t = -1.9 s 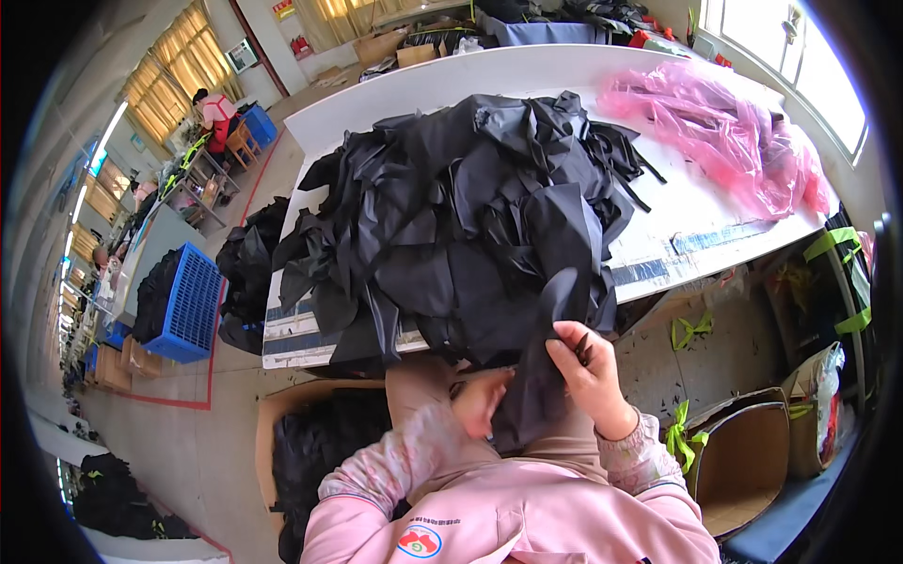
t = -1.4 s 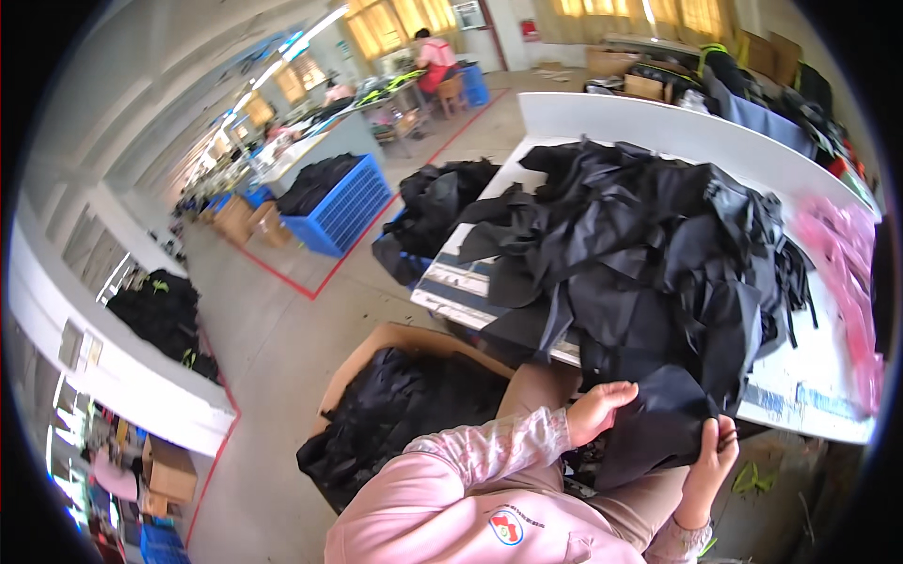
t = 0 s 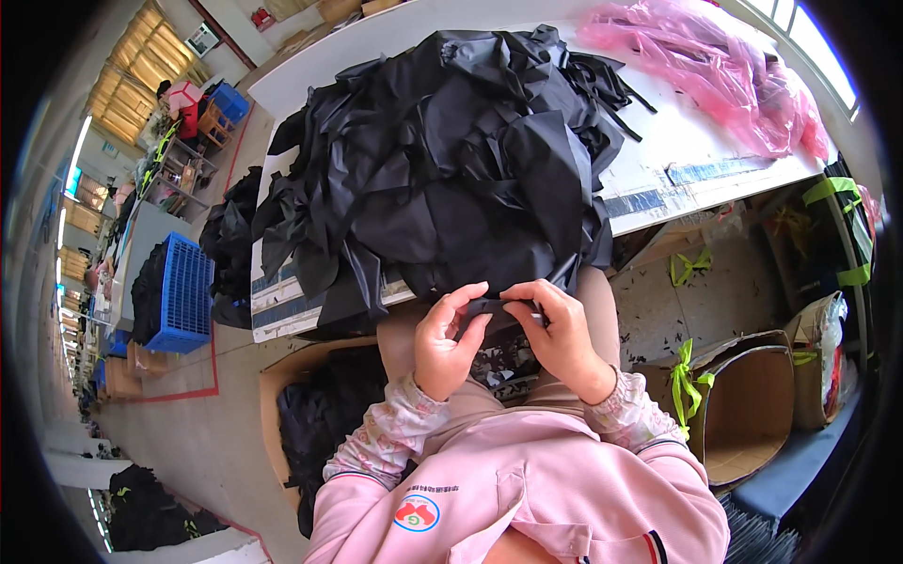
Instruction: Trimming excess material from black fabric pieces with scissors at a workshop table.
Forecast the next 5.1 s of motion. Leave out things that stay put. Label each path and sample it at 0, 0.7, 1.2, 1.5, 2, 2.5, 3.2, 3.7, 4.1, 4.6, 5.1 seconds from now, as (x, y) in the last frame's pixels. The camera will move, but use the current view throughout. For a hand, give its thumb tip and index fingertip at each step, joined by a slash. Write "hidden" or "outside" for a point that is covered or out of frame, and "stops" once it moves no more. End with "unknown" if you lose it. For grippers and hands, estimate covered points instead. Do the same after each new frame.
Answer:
small thread scissors: (536, 310) (541, 313) (543, 313) (536, 314) (530, 305) (527, 311) (503, 335) (506, 329) (511, 330) (519, 332) (519, 342)
black fabric piece: (499, 303) (496, 339) (507, 352) (510, 355) (505, 354) (496, 321) (472, 303) (472, 302) (483, 307) (498, 324) (506, 343)
left hand: (488, 317)/(482, 287) (482, 317)/(490, 313) (491, 337)/(495, 321) (497, 344)/(498, 328) (496, 342)/(500, 328) (499, 342)/(503, 331) (477, 326)/(473, 316) (486, 333)/(482, 323) (492, 341)/(488, 328) (489, 342)/(494, 333) (494, 361)/(502, 352)
right hand: (511, 311)/(514, 294) (512, 325)/(516, 315) (511, 322)/(520, 313) (509, 326)/(517, 316) (500, 332)/(498, 316) (501, 329)/(516, 302) (490, 351)/(498, 354) (491, 345)/(512, 348) (496, 342)/(514, 351) (511, 356)/(538, 348) (515, 365)/(539, 350)

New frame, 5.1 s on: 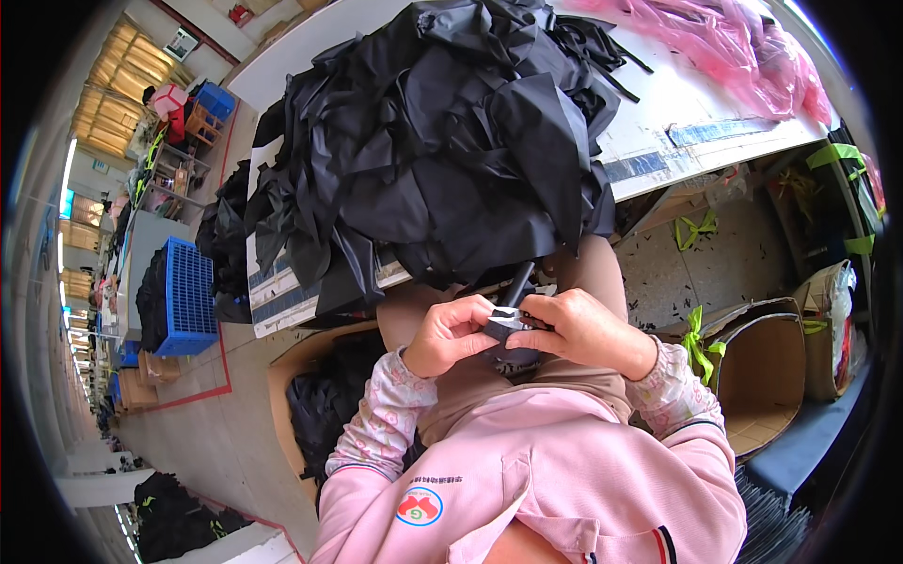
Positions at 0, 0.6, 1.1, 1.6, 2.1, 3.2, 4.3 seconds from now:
small thread scissors: (519, 320) (528, 339) (523, 356) (532, 325) (525, 320) (560, 245) (574, 171)
black fabric piece: (506, 321) (500, 358) (504, 374) (504, 331) (502, 312) (407, 348) hidden
left hand: (495, 342)/(503, 332) (482, 356)/(490, 354) (486, 376)/(493, 377) (491, 328)/(498, 319) (494, 324)/(496, 319) (376, 405)/(374, 402) (486, 274)/(496, 270)
right hand: (516, 345)/(542, 328) (530, 369)/(547, 344) (525, 382)/(536, 355) (530, 354)/(551, 332) (517, 350)/(543, 329) (554, 263)/(570, 252) (561, 186)/(572, 174)

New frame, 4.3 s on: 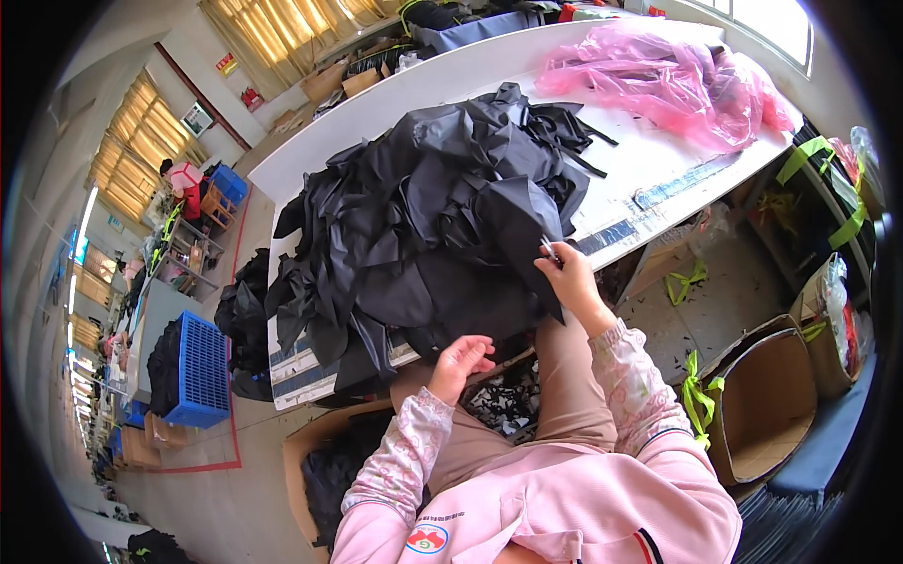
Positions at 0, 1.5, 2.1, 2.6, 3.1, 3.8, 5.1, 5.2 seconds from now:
small thread scissors: (550, 251) (506, 362) (548, 348) (568, 323) (583, 311) (555, 336) (517, 370) (517, 370)
black fabric piece: (522, 233) (444, 386) (520, 419) (495, 383) (500, 369) (482, 373) (494, 395) (494, 395)
left hand: (483, 348)/(492, 345) (382, 361)/(401, 348) (541, 387)/(531, 382) (499, 343)/(505, 335) (486, 352)/(497, 349) (463, 376)/(436, 345) (481, 383)/(485, 374) (482, 385)/(485, 375)
right hand: (540, 266)/(549, 254) (492, 378)/(494, 368) (563, 343)/(527, 340) (544, 323)/(544, 309) (558, 322)/(561, 316) (534, 337)/(530, 319) (500, 382)/(506, 376) (501, 381)/(507, 377)

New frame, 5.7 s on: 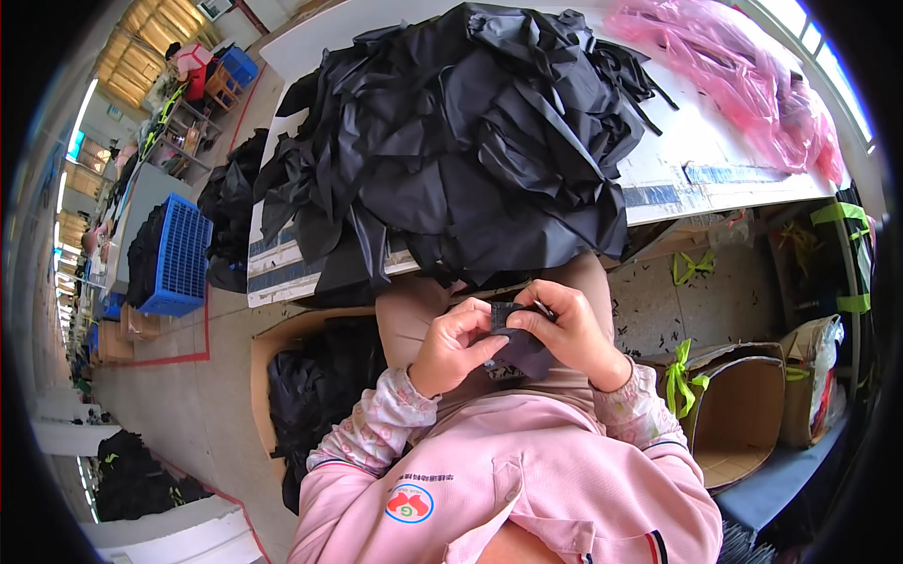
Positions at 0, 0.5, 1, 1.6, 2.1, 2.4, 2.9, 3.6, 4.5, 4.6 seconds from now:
small thread scissors: (542, 309) (541, 288) (512, 325) (513, 322) (514, 326) (517, 326) (521, 324) (533, 327) (536, 334) (538, 335)
black fabric piece: (518, 341) (513, 339) (484, 305) (489, 303) (492, 308) (494, 311) (497, 313) (506, 339) stops
left hand: (502, 346)/(508, 331) (499, 338)/(500, 328) (485, 321)/(485, 313) (494, 330)/(495, 321) (498, 333)/(499, 323) (501, 335)/(500, 323) (499, 338)/(502, 326) (497, 347)/(499, 338) (505, 358)/(507, 349) (505, 358)/(508, 350)
right hand: (515, 317)/(524, 312) (522, 303)/(527, 283) (505, 338)/(509, 350) (499, 341)/(520, 332) (500, 344)/(521, 334) (502, 343)/(525, 336) (508, 338)/(534, 341) (532, 353)/(558, 337) stops

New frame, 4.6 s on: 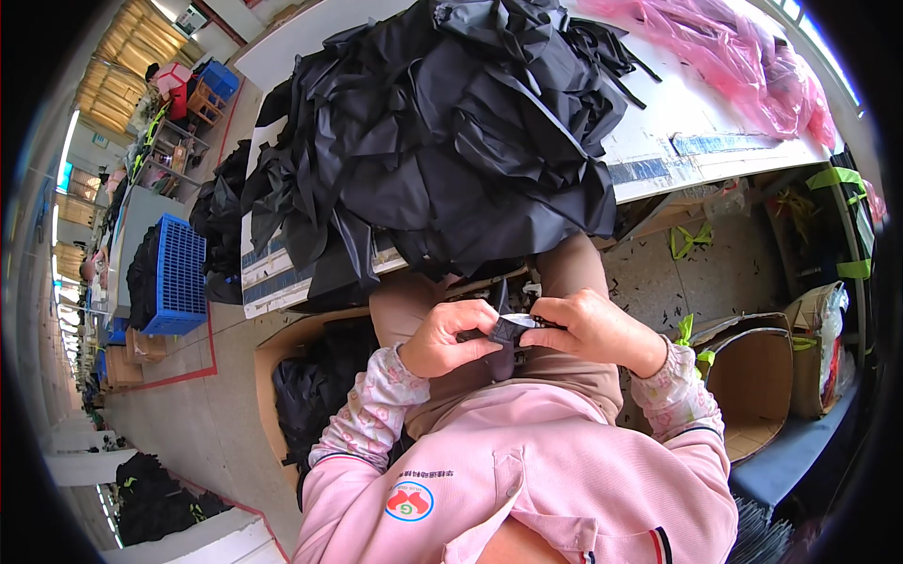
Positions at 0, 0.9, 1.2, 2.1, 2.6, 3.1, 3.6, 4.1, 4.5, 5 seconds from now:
small thread scissors: (528, 323) (531, 351) (521, 357) (524, 354) (519, 316) (523, 318) (524, 318) (555, 254) (580, 148) (541, 232)
black fabric piece: (502, 333) (496, 385) (493, 390) (494, 390) (503, 315) (504, 317) (501, 327) (446, 326) hidden hidden
black fabric piece: hidden hidden hidden hidden hidden hidden hidden (535, 120) (532, 115) (497, 284)
left hand: (496, 349)/(498, 341) (478, 372)/(487, 374) (482, 381)/(483, 380) (486, 387)/(481, 380) (496, 325)/(498, 319) (496, 325)/(498, 318) (498, 330)/(496, 324) (410, 342)/(409, 334) (379, 447)/(372, 441) (484, 312)/(469, 266)
right hand: (527, 345)/(553, 327) (532, 379)/(544, 350) (527, 383)/(539, 355) (529, 383)/(543, 360) (514, 342)/(540, 322) (517, 343)/(543, 324) (523, 338)/(550, 322) (545, 269)/(562, 256) (569, 152)/(585, 144) (498, 241)/(496, 243)

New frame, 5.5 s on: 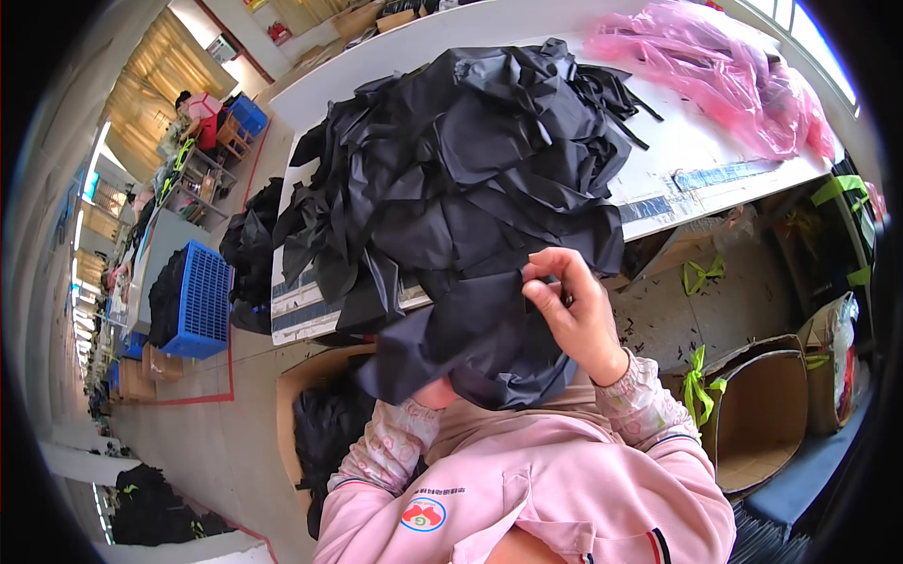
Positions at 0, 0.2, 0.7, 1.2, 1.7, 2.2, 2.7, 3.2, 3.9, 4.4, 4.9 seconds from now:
small thread scissors: (559, 290) (504, 330) (543, 284) (552, 311) (598, 285) (615, 283) (621, 293) (532, 322) (538, 324) (546, 303) (522, 331)
black fabric piece: (473, 336) (472, 354) (502, 320) (528, 359) (519, 311) (530, 306) (528, 313) (499, 323) (521, 352) (521, 356) (493, 312)
left hand: (448, 327)/(471, 300) (463, 342)/(481, 333) (488, 348)/(492, 342) (522, 370)/(535, 377) (461, 309)/(483, 303) (494, 342)/(473, 289) (486, 335)/(483, 316) (489, 330)/(490, 318) (507, 348)/(508, 330) (507, 355)/(507, 339) (487, 340)/(484, 334)
right hand: (523, 292)/(531, 262) (494, 344)/(487, 289) (537, 287)/(554, 291) (524, 315)/(538, 309) (565, 284)/(581, 290) (581, 282)/(592, 288) (588, 290)/(602, 262) (517, 334)/(526, 319) (519, 329)/(531, 326) (520, 330)/(519, 319) (517, 348)/(523, 346)

